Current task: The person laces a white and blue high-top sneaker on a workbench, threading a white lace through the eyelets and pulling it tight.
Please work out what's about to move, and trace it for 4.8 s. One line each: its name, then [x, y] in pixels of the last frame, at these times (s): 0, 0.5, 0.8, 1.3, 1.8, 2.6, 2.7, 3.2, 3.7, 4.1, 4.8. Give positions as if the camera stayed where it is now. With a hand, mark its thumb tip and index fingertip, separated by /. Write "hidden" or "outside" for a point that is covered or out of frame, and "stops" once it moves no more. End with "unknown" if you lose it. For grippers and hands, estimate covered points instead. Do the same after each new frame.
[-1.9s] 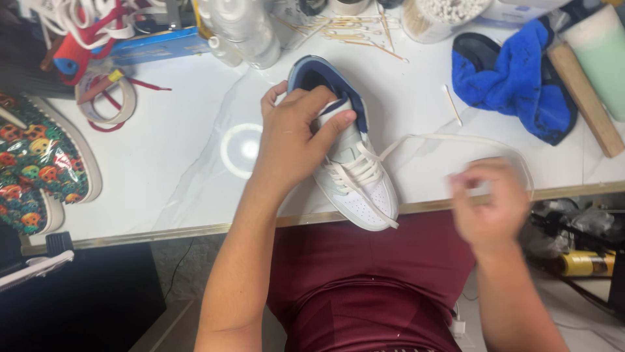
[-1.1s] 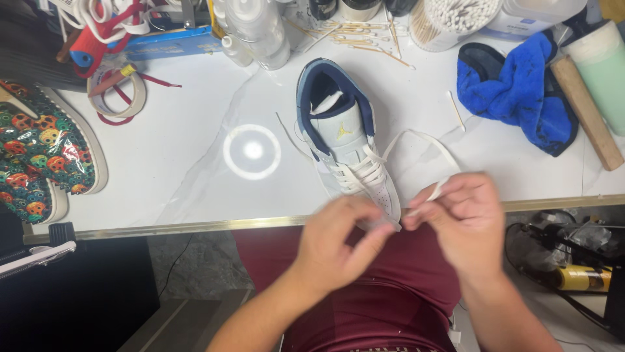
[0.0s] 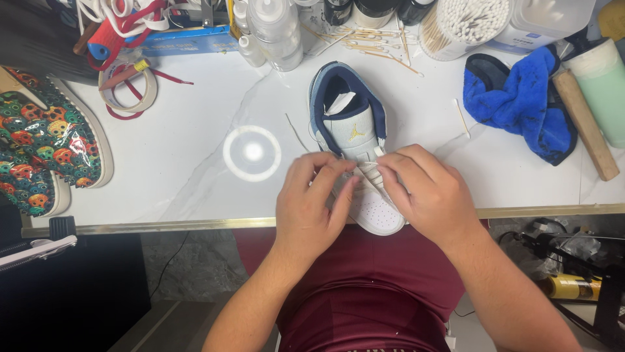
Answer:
white shoelace: [369, 176] [365, 179] [364, 179] [364, 176] [370, 175] [368, 172] [367, 171] [345, 173] [345, 177] [352, 177] [358, 178]
left hand: [354, 182]/[350, 166] [344, 177]/[341, 158] [352, 176]/[350, 157] [354, 173]/[348, 156] [350, 171]/[346, 152] [351, 171]/[348, 159] [345, 174]/[342, 163] [18, 206]/[22, 212] [41, 197]/[20, 203] [336, 182]/[320, 168] [348, 168]/[333, 167]
right hand: [384, 174]/[383, 164] [386, 168]/[383, 157] [381, 167]/[373, 161] [375, 165]/[375, 156] [366, 138]/[348, 109] [363, 133]/[359, 121] [360, 133]/[357, 122] [365, 125]/[354, 115] [368, 121]/[351, 112] [364, 126]/[350, 113] [360, 133]/[349, 117]

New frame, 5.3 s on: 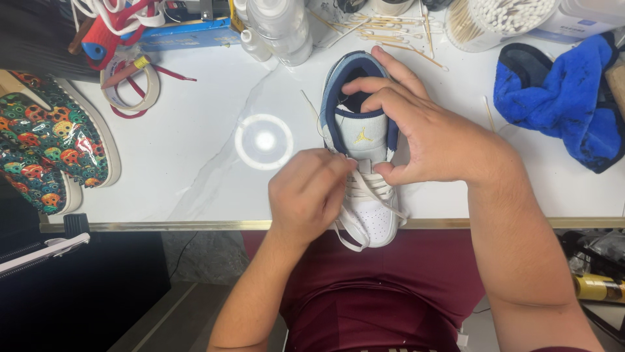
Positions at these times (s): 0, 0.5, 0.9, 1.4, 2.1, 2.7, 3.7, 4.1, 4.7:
white shoelace: [366, 186] [359, 185] [358, 187] [366, 187] [368, 185] [389, 184] [380, 187] [372, 186] [370, 189]
left hand: [348, 167]/[349, 164] [341, 177]/[339, 168] [341, 170]/[346, 161] [346, 178]/[350, 165] [346, 178]/[350, 161] [384, 188]/[391, 161] [373, 175]/[377, 168] [359, 177]/[347, 162] [346, 182]/[341, 161]
right hand: [382, 170]/[364, 119] [382, 175]/[389, 138] [377, 182]/[389, 168] [379, 177]/[384, 169] [397, 162]/[388, 156] [397, 157]/[402, 164] [400, 159]/[391, 157] [379, 175]/[387, 168] [372, 170]/[386, 168]

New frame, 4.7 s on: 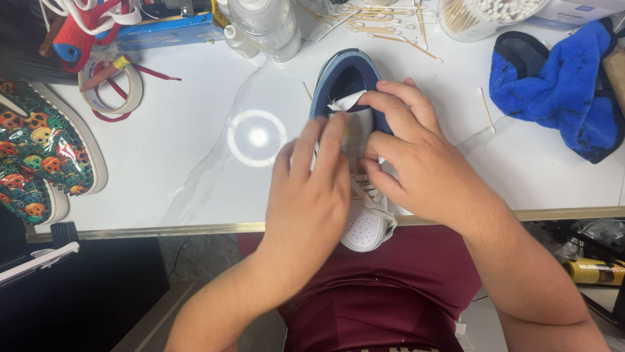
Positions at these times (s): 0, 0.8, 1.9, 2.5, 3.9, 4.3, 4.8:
white shoelace: [363, 186] [353, 183] [346, 184] [346, 183] [375, 193] [369, 185] [370, 184]
left hand: [339, 179]/[332, 158] [328, 169]/[322, 164] [324, 157]/[315, 157] [323, 158]/[312, 154] [368, 169]/[360, 159] [361, 157]/[352, 157] [361, 164]/[355, 157]
right hand: [365, 166]/[380, 163] [360, 129]/[363, 119] [365, 165]/[327, 111] [360, 157]/[326, 111] [374, 154]/[379, 145] stops

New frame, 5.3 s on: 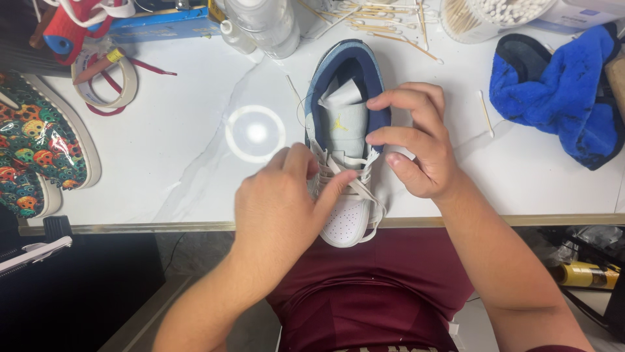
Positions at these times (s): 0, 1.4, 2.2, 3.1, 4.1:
white and blue sneaker: [345, 144] [348, 119] [407, 115] [407, 116] [416, 114]
white shoelace: [352, 180] [343, 158] [396, 144] [395, 147] [403, 152]
left hand: [344, 171]/[312, 167] [309, 214]/[320, 226] [200, 160]/[188, 143] [315, 160]/[314, 146] [383, 125]/[396, 99]
right hand: [384, 153]/[373, 137] [381, 98]/[387, 87] [450, 85]/[454, 74] [410, 120]/[404, 103] [406, 123]/[408, 105]

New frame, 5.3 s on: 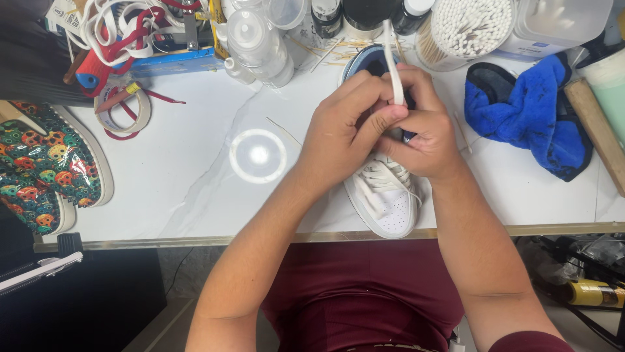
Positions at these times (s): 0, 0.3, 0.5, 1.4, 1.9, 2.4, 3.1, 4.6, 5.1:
white and blue sneaker: [385, 145] [385, 141] [385, 141] [392, 141] [380, 145] [393, 139] [388, 145] [402, 300] [402, 300]
white shoelace: [384, 168] [388, 162] [388, 163] [392, 162] [389, 165] [394, 163] [392, 167] [275, 260] [284, 237]
left hand: [399, 110]/[391, 103] [392, 147]/[382, 123] [392, 139]/[384, 127] [359, 169]/[361, 163] [363, 164]/[357, 167] [370, 162]/[362, 169] [368, 166]/[360, 165] [221, 262]/[220, 264] [243, 247]/[239, 244]
right hand: [370, 142]/[380, 122] [448, 91]/[444, 88] [444, 100]/[436, 89] [434, 95]/[430, 90] [426, 95]/[425, 90] [439, 90]/[445, 87] [463, 79]/[463, 86] [318, 288]/[316, 273] [322, 271]/[326, 269]

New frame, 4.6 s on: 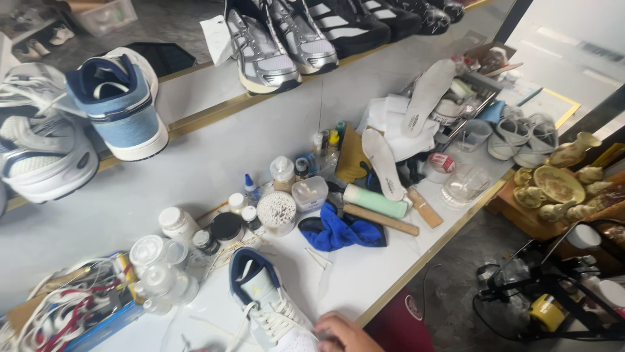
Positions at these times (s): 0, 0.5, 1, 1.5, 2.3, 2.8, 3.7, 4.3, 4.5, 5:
white and blue sneaker: [270, 305] [270, 305] [270, 305] [270, 305] [270, 305] [270, 305] [379, 209] [373, 205] stops
white shoelace: [272, 319] [281, 294] [339, 271] [374, 244] [377, 230] [367, 228] [377, 224] [375, 224] [376, 224] [380, 221]
left hand: [218, 324]/[216, 327] [240, 306]/[236, 304] [328, 310]/[310, 297] [382, 298]/[373, 268] [380, 288]/[370, 279] [277, 254]/[273, 254] [364, 221]/[357, 219] [361, 220]/[353, 219] [363, 222]/[352, 223] [366, 213]/[359, 209]
right hand: [319, 345]/[315, 328] [321, 325]/[326, 322] [380, 306]/[378, 312] [391, 296]/[401, 267] [424, 280]/[425, 266] [440, 248]/[431, 237] [392, 211]/[376, 165] [383, 208]/[365, 164] stops

